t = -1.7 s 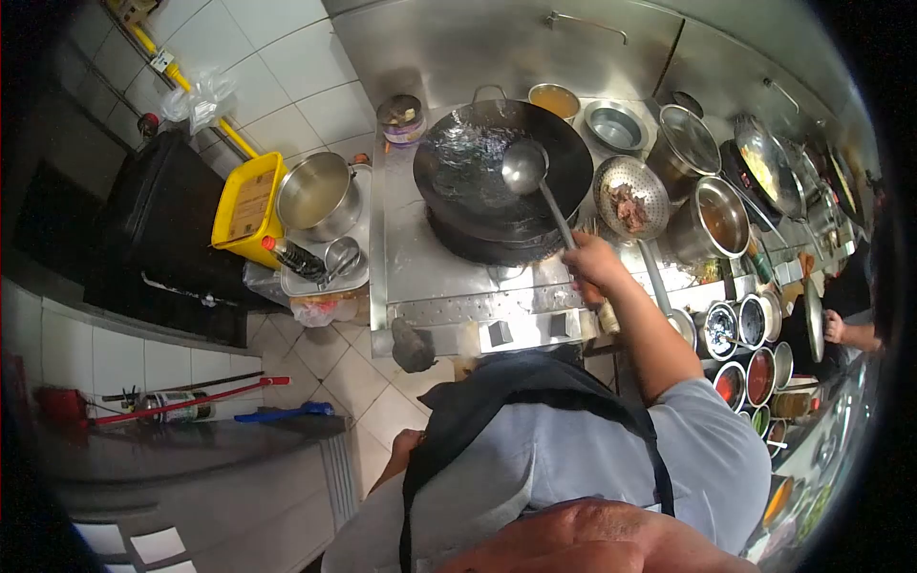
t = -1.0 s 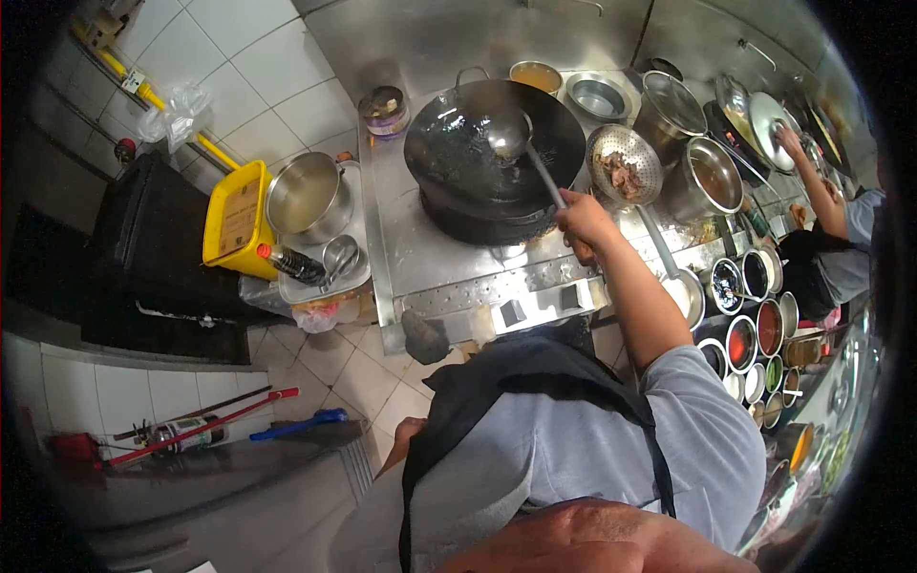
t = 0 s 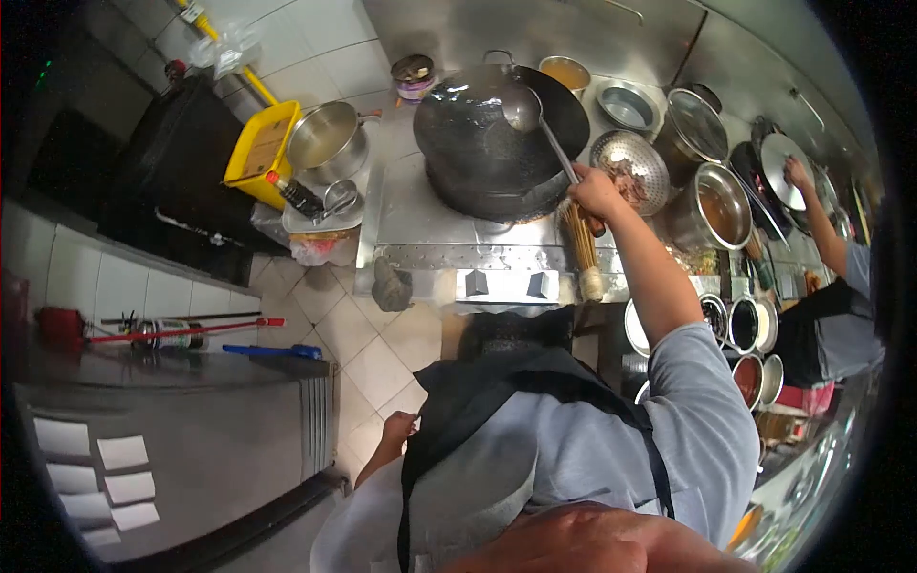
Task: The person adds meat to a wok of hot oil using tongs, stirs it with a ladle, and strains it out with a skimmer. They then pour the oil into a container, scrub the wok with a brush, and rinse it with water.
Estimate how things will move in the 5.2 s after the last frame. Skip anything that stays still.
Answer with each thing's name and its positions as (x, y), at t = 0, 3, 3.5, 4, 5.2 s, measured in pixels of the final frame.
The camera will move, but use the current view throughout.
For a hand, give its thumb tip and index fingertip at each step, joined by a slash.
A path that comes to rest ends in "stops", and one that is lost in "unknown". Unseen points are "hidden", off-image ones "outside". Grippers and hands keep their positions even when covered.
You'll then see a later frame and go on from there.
steel ladle with wooden handle: (545, 130) (525, 179) stops
perforated steel skimmer: (632, 175) outside outside outside (641, 188)
right hand: (570, 188)/(569, 169) outside outside outside (583, 369)/(587, 367)

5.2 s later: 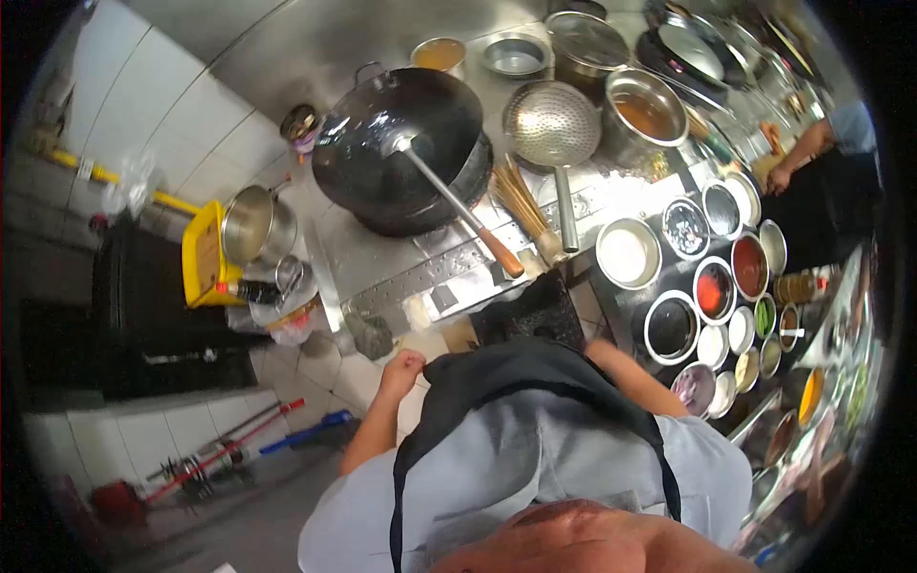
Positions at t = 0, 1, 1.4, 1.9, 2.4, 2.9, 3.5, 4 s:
small steel bowl: (688, 538) (688, 538) (688, 538) (689, 533) (719, 476) (722, 413) (730, 427) (735, 438)
left hand: (419, 361)/(421, 362) (439, 401)/(442, 404) (467, 358)/(464, 360) (690, 456)/(689, 451) (732, 468)/(723, 464) (724, 401)/(724, 396) (731, 406)/(722, 404) (733, 417)/(724, 414)
right hand: (580, 330)/(583, 326) (562, 362)/(559, 340) (663, 454)/(662, 445) (678, 555)/(676, 550) (720, 509)/(716, 509) unknown

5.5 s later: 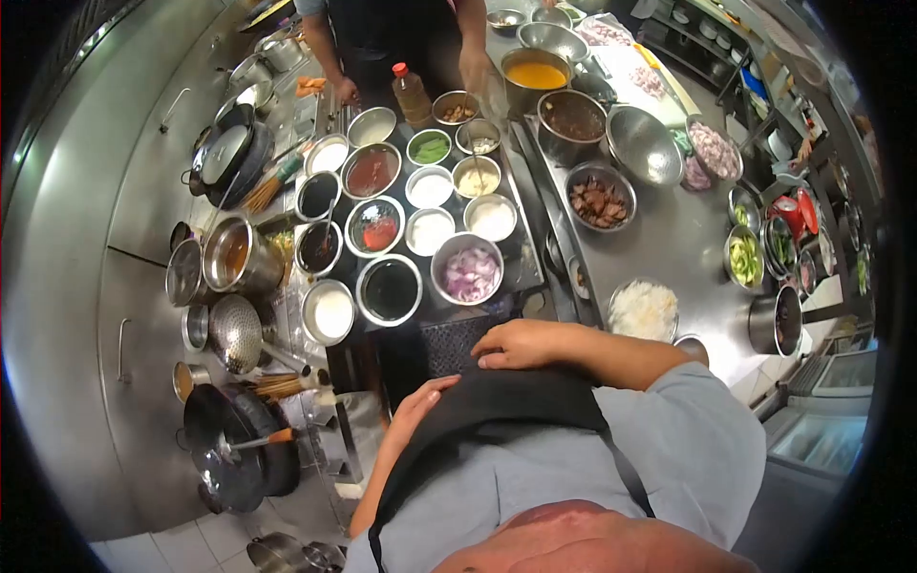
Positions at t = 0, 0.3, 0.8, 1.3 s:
left hand: (437, 392)/(456, 383) (390, 440)/(408, 428) (387, 422)/(403, 413) (394, 383)/(413, 374)
right hand: (485, 365)/(478, 352) (472, 349)/(484, 333) (581, 259)/(586, 262) (622, 217)/(621, 222)

